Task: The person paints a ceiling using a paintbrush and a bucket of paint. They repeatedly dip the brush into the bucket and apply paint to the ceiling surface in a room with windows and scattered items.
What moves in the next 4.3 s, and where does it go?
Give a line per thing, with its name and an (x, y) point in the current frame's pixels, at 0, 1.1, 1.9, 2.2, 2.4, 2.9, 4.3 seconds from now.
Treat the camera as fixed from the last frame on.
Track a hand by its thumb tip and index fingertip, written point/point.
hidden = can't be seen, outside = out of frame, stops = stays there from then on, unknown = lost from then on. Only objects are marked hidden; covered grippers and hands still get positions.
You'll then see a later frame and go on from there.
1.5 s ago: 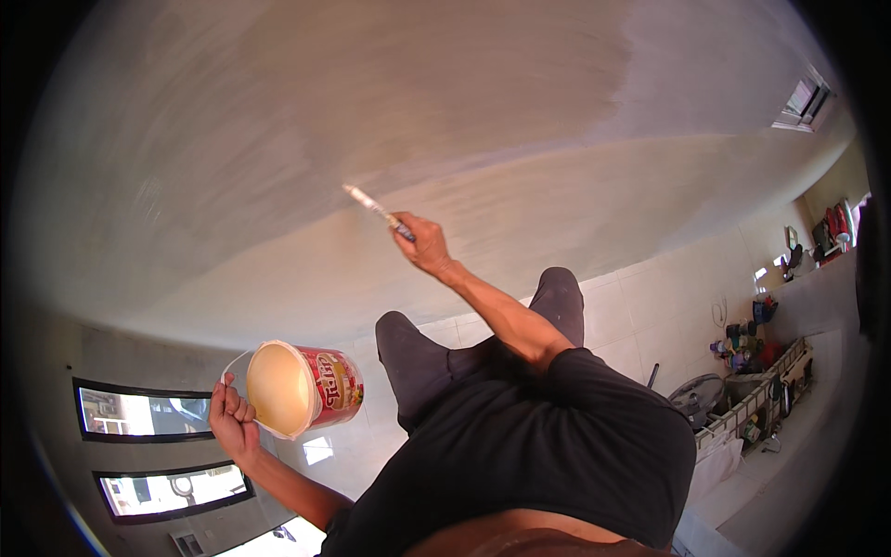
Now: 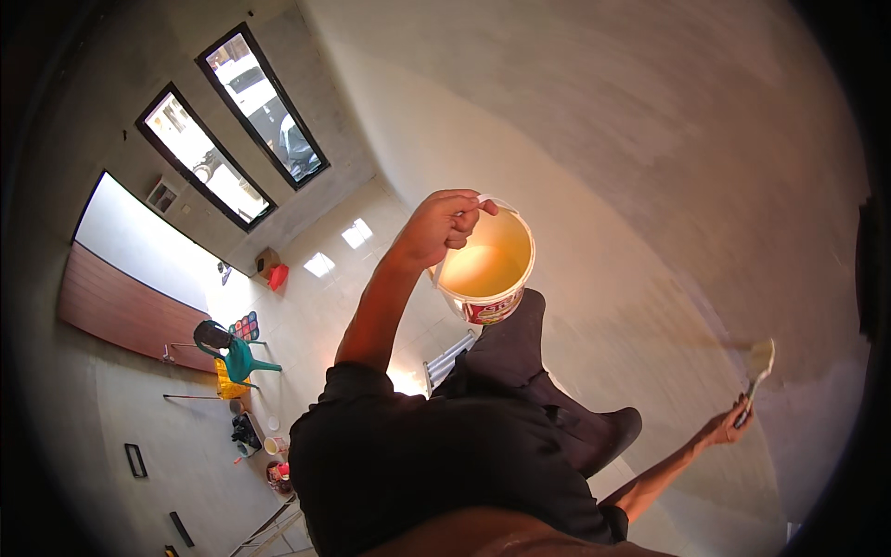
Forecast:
red-labelled plastic paint bucket: (484, 262) (426, 319) (490, 250) (505, 258) (515, 270) (513, 268) (463, 209)
flat paintbrush: (753, 382) (514, 297) (586, 255) (571, 257) (531, 267) (595, 294) (650, 279)
left hand: (474, 199)/(489, 209) (538, 118)/(593, 219) (586, 128)/(622, 203) (573, 134)/(606, 196) (569, 157)/(595, 211) (571, 167)/(590, 226) (414, 56)/(438, 85)
right hand: (746, 399)/(746, 397) (541, 341)/(558, 315) (584, 285)/(596, 267) (567, 278)/(584, 272) (549, 271)/(556, 276) (583, 308)/(606, 283) (653, 306)/(657, 297)

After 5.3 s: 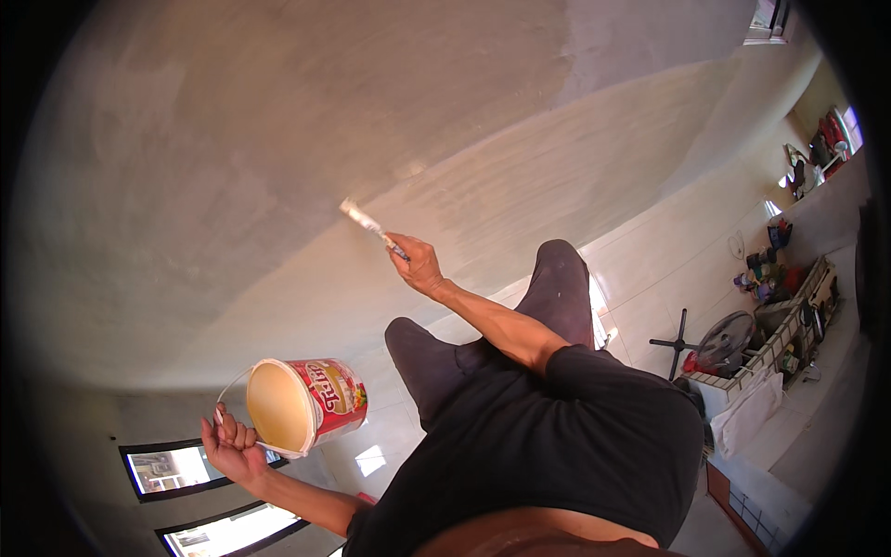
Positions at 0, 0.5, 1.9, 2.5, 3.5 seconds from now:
red-labelled plastic paint bucket: (305, 404) (312, 404) (310, 405) (306, 409) (304, 359)
flat paintbrush: (374, 228) (544, 135) (604, 125) (349, 249) (562, 142)
left hand: (200, 417)/(216, 405) (202, 426)/(219, 415) (207, 431)/(223, 417) (203, 427)/(221, 412) (230, 329)/(254, 326)
right hand: (393, 248)/(392, 233) (556, 157)/(559, 149) (594, 142)/(599, 136) (371, 256)/(369, 242) (608, 173)/(589, 165)

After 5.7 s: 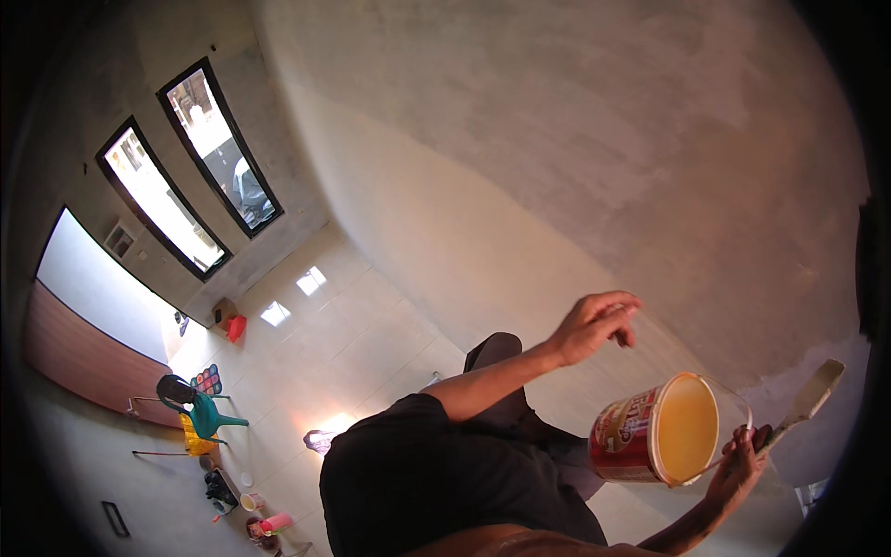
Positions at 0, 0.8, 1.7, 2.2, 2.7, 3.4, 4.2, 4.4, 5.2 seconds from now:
red-labelled plastic paint bucket: (654, 433) (734, 466) (732, 468) (744, 456) (751, 460) (755, 463) (765, 447) (759, 446) (728, 463)
flat paintbrush: (796, 412) hidden hidden hidden hidden (808, 440) (820, 405) (812, 406) (763, 430)
left hand: (630, 309)/(640, 309) (403, 327)/(390, 327) (444, 301)/(433, 300) (576, 416)/(573, 407) (563, 438)/(564, 423) (557, 462)/(560, 452) (598, 508)/(579, 504) (576, 484)/(554, 474) (556, 479)/(509, 467)
right hand: (747, 434)/(752, 436) (792, 463)/(791, 481) (795, 471)/(794, 488) (791, 473)/(790, 489) (792, 469)/(794, 484) (771, 468)/(777, 474) (786, 449)/(796, 453) (780, 456)/(790, 458) (743, 475)/(753, 475)

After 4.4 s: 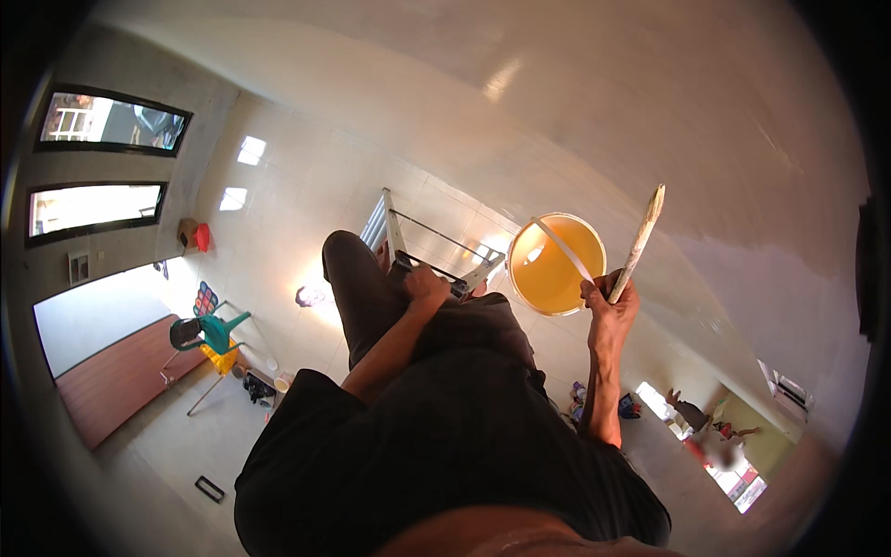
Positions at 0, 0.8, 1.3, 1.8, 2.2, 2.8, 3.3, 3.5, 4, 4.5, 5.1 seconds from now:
red-labelled plastic paint bucket: (554, 265) (555, 271) (550, 269) (545, 270) (536, 261) (540, 252) (517, 238) (511, 230) (512, 229) (551, 256) (598, 303)
flat paintbrush: (638, 245) (602, 248) (589, 253) (578, 244) (568, 238) (585, 229) (576, 213) (570, 205) (567, 200) (644, 242) (665, 286)
left hand: (442, 277)/(425, 270) (427, 274)/(388, 270) (431, 278)/(388, 272) (438, 276)/(401, 274) (434, 282)/(392, 278) (384, 292)/(386, 308) (392, 296)/(383, 314) (390, 296)/(381, 311) (388, 294)/(381, 310) (385, 281)/(379, 298) (387, 277)/(380, 293)
right hand: (587, 284)/(602, 291) (575, 288)/(587, 292) (573, 289)/(579, 288) (568, 280)/(571, 275) (560, 277)/(567, 276) (563, 264)/(569, 264) (551, 249)/(558, 253) (540, 243)/(550, 247) (534, 243)/(547, 240) (589, 266)/(613, 275) (626, 309)/(639, 317)

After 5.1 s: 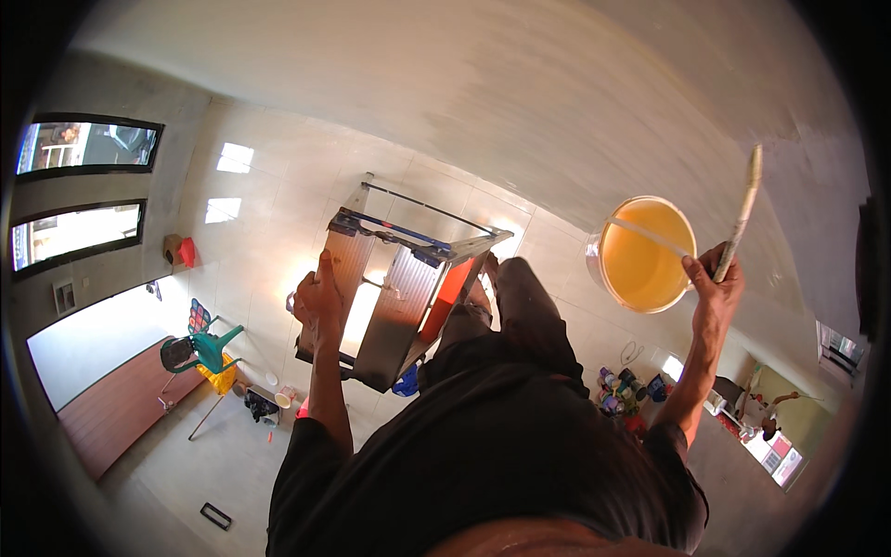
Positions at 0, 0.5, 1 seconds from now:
red-labelled plastic paint bucket: (643, 255) (575, 250) (577, 242)
flat paintbrush: (741, 214) (619, 223) (605, 222)
left hand: (326, 253)/(327, 277) (314, 257)/(319, 282) (309, 265)/(315, 282)
right hand: (687, 258)/(708, 270) (601, 261)/(606, 254) (594, 254)/(601, 253)

